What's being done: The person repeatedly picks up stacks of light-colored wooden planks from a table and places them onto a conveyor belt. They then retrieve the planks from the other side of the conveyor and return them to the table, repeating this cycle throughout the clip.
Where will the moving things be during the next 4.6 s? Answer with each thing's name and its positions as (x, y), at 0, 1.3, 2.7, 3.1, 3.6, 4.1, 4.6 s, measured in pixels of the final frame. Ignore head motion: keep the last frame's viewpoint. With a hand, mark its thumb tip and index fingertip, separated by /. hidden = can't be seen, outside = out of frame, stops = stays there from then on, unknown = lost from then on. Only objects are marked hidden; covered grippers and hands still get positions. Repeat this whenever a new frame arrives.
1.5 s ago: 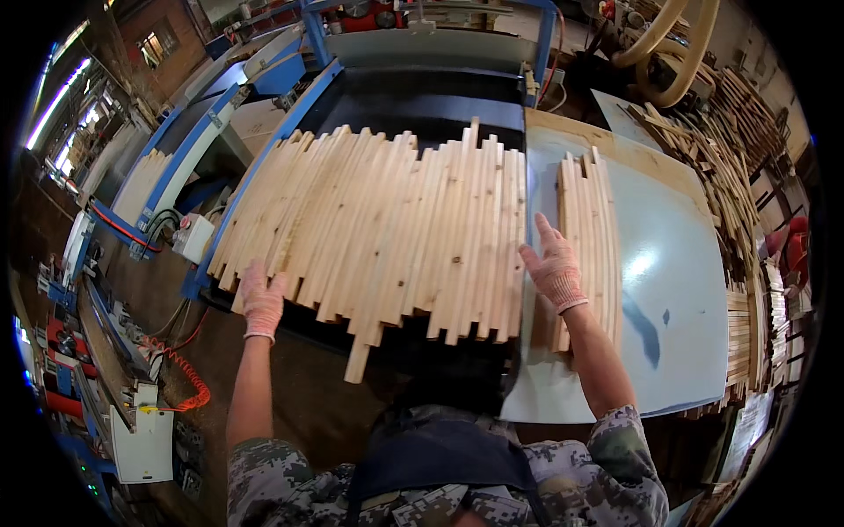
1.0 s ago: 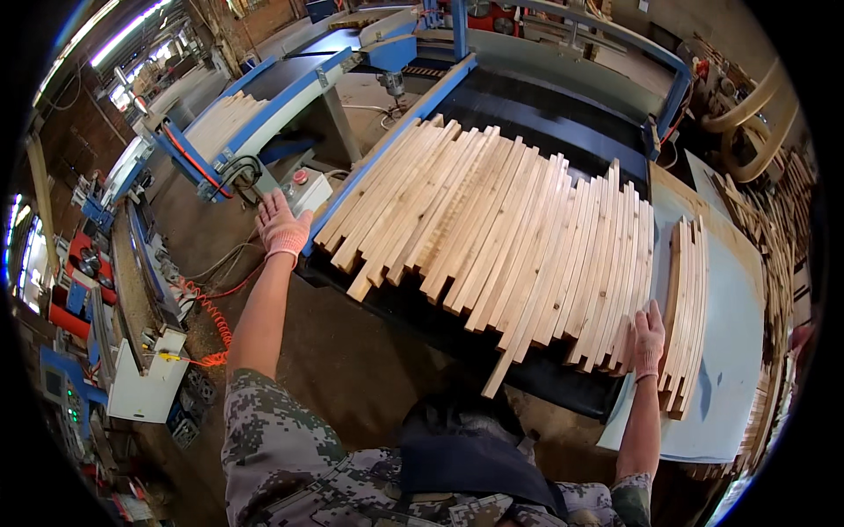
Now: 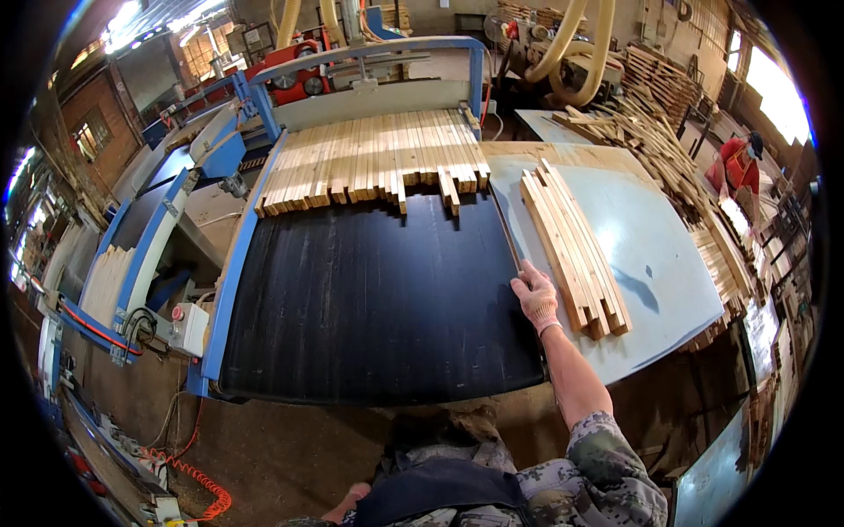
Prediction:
left hand: (372, 489)/(370, 492) (388, 449)/(384, 455) (500, 436)/(490, 427) (552, 416)/(551, 414) (639, 386)/(628, 386) (646, 383)/(639, 385) (714, 368)/(712, 368)
right hand: (515, 284)/(526, 262) (514, 280)/(521, 262) (573, 491)/(566, 493) (574, 493)/(571, 492) (622, 482)/(617, 484) (667, 445)/(659, 446) (726, 411)/(721, 411)

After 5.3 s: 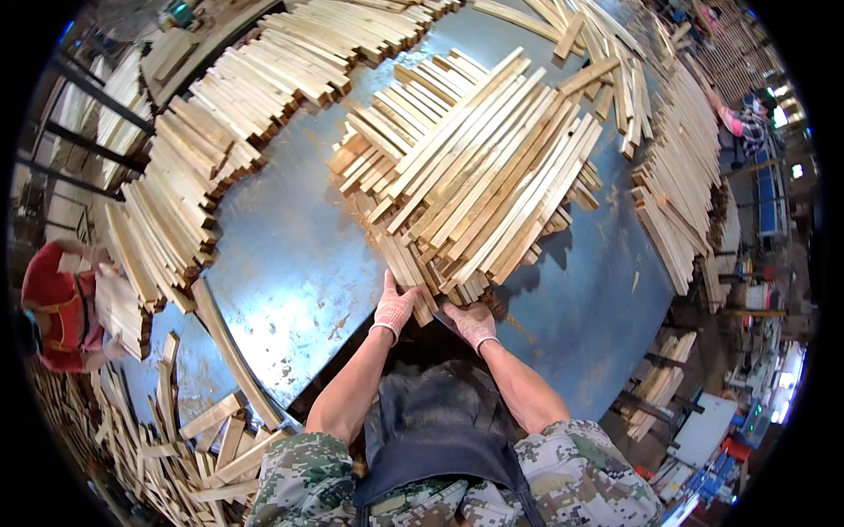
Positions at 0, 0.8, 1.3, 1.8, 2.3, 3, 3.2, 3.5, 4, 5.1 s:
small bundle of tan planks: (194, 136) (194, 136) (194, 136) (194, 136) (192, 137) (202, 159) (205, 164) (218, 183) (220, 211) (275, 291)
few brownish planks: (402, 267) (428, 274) (403, 255) stops
left hand: (416, 291)/(392, 270) (444, 287)/(419, 265) (386, 330)/(386, 336) (293, 281)/(303, 288) (281, 266)/(295, 278) (219, 220)/(241, 213) (223, 224)/(241, 216) (247, 248)/(260, 242) (263, 269)/(280, 261) (314, 302)/(323, 299)
right hand: (447, 306)/(461, 316) (467, 295)/(474, 293) (414, 340)/(418, 344) (284, 232)/(294, 217) (222, 169)/(235, 127) (228, 215)/(245, 171) (234, 203)/(248, 191) (258, 232)/(264, 226) (271, 270)/(272, 250) (345, 346)/(335, 322)

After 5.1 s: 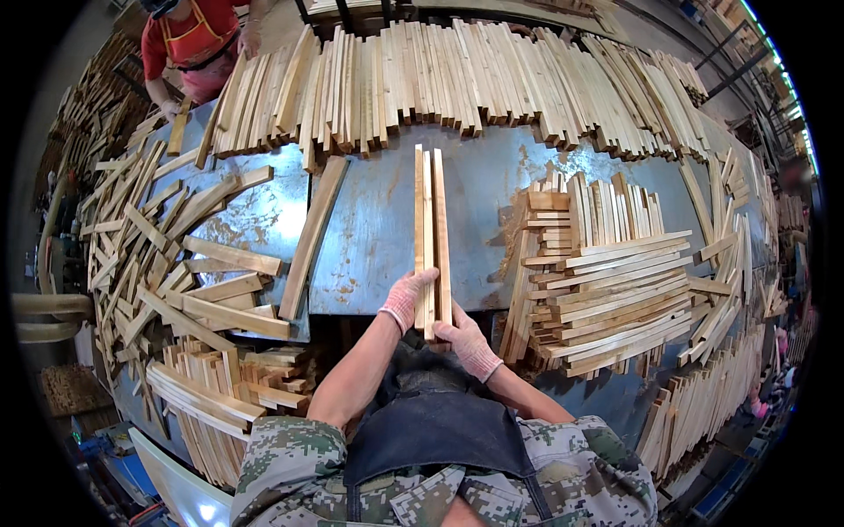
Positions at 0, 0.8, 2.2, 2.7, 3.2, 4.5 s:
small bundle of tan planks: (431, 240) (412, 301) (184, 451) (206, 422) (175, 373) hidden
single yellowish plank: (295, 79) (295, 79) (295, 79) (295, 79) (295, 79) (325, 57)
left hand: (434, 270)/(437, 272) (421, 313)/(424, 316) (228, 439)/(225, 434) (232, 436)/(221, 437) (281, 233)/(276, 224) (330, 119)/(315, 105)
right hand: (438, 323)/(438, 298) (419, 375)/(425, 356) (325, 433)/(303, 398) (343, 395)/(338, 365) (359, 268)/(365, 239) (343, 145)/(357, 111)

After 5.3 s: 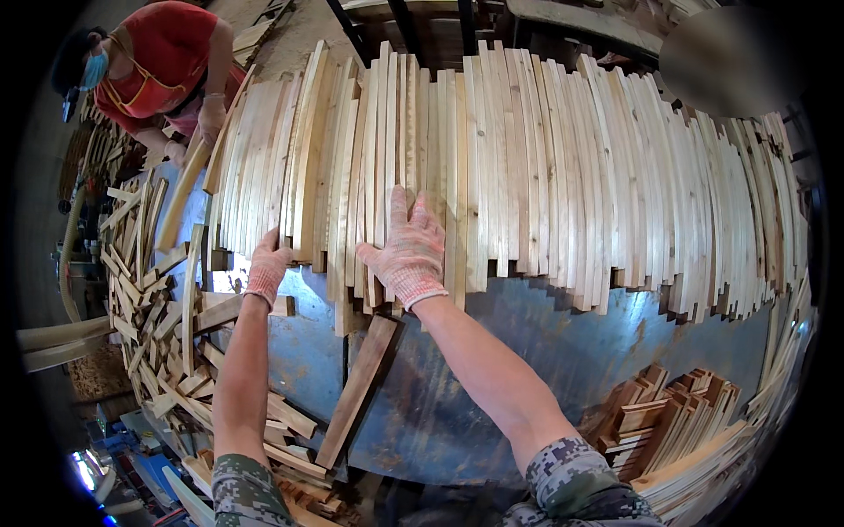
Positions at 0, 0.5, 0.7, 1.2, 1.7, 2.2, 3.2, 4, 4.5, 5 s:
bundle of thin pale planks: (393, 165) (397, 176) (408, 222) (426, 331) (566, 425) (685, 442) (695, 422) stops
single yellowish plank: (302, 152) (267, 172) (365, 224) hidden hidden hidden hidden hidden hidden hidden
wide batch of pale planks: (534, 171) (534, 171) (534, 171) (534, 171) (534, 171) (534, 171) (493, 173) (488, 212) (480, 392) (468, 417)
left hand: (285, 246)/(280, 227) (287, 292)/(288, 292) (380, 341)/(366, 322) (403, 378)/(392, 346) (515, 495)/(515, 433) (657, 452)/(674, 415) (418, 313)/(374, 291) (423, 352)/(391, 342) (396, 484)/(371, 472) (392, 493)/(369, 472)
right hand: (366, 247)/(405, 189) (373, 240)/(420, 182) (407, 294)/(447, 229) (423, 397)/(455, 361) (517, 480)/(552, 457) (651, 470)/(658, 463) (569, 300)/(600, 274) (583, 335)/(599, 325) (512, 494)/(541, 483) (504, 504)/(528, 487)

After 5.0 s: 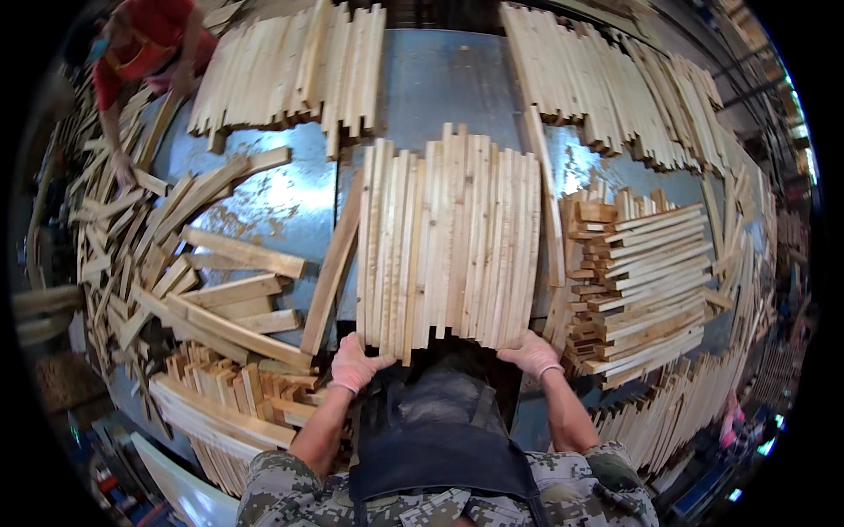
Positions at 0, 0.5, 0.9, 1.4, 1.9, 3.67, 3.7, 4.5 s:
wide batch of pale planks: (447, 244) (446, 243) (446, 243) (448, 244) (452, 253) outside outside outside
long brown plank: (334, 261) (331, 240) (265, 221) (267, 243) (267, 243) hidden hidden hidden
single pale narrow plank: (547, 195) (542, 174) (538, 200) (537, 263) (536, 275) hidden hidden hidden
left hand: (387, 354)/(359, 336) (322, 301)/(308, 291) (291, 283)/(265, 265) (354, 256)/(332, 239) (379, 260)/(364, 242) outside outside outside
right hand: (506, 349)/(523, 332) (542, 265)/(560, 236) (541, 271)/(551, 259) (533, 266)/(554, 246) (528, 279)/(535, 274) outside/(294, 514) outside/(294, 518) (251, 526)/(240, 515)

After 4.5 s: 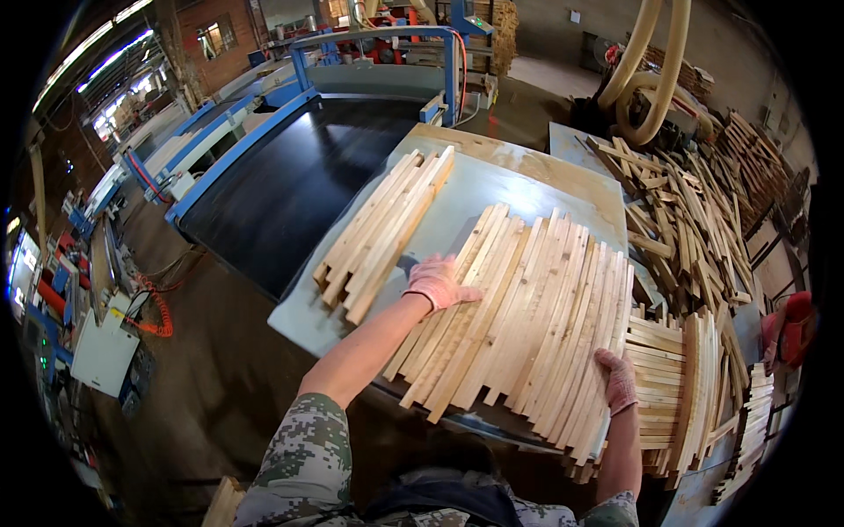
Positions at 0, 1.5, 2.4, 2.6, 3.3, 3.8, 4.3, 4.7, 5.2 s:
wide batch of pale planks: (524, 323) (274, 191) (270, 187) (261, 177) (272, 186) (250, 171) (256, 176) (246, 176) (234, 187)
honey-toned plank: hidden hidden (297, 184) (283, 164) (256, 177) (256, 177) (261, 183) (260, 179) (286, 236)
golden yellow plank: hidden hidden hidden hidden (303, 199) (284, 171) (272, 176) (265, 183) (278, 244)
left hand: (479, 293)/(447, 255) (251, 199)/(248, 183) (269, 219)/(258, 197) (258, 211)/(253, 196) (274, 227)/(270, 198) (265, 200)/(265, 196) (245, 210)/(238, 200) (252, 204)/(252, 194) (235, 272)/(250, 252)
right hand: (603, 354)/(607, 340) (292, 202)/(321, 210) (312, 131)/(323, 125) (303, 111)/(316, 103) (343, 147)/(354, 142) (333, 128)/(357, 121) (289, 216)/(314, 205) (282, 207)/(307, 199) (243, 252)/(276, 267)

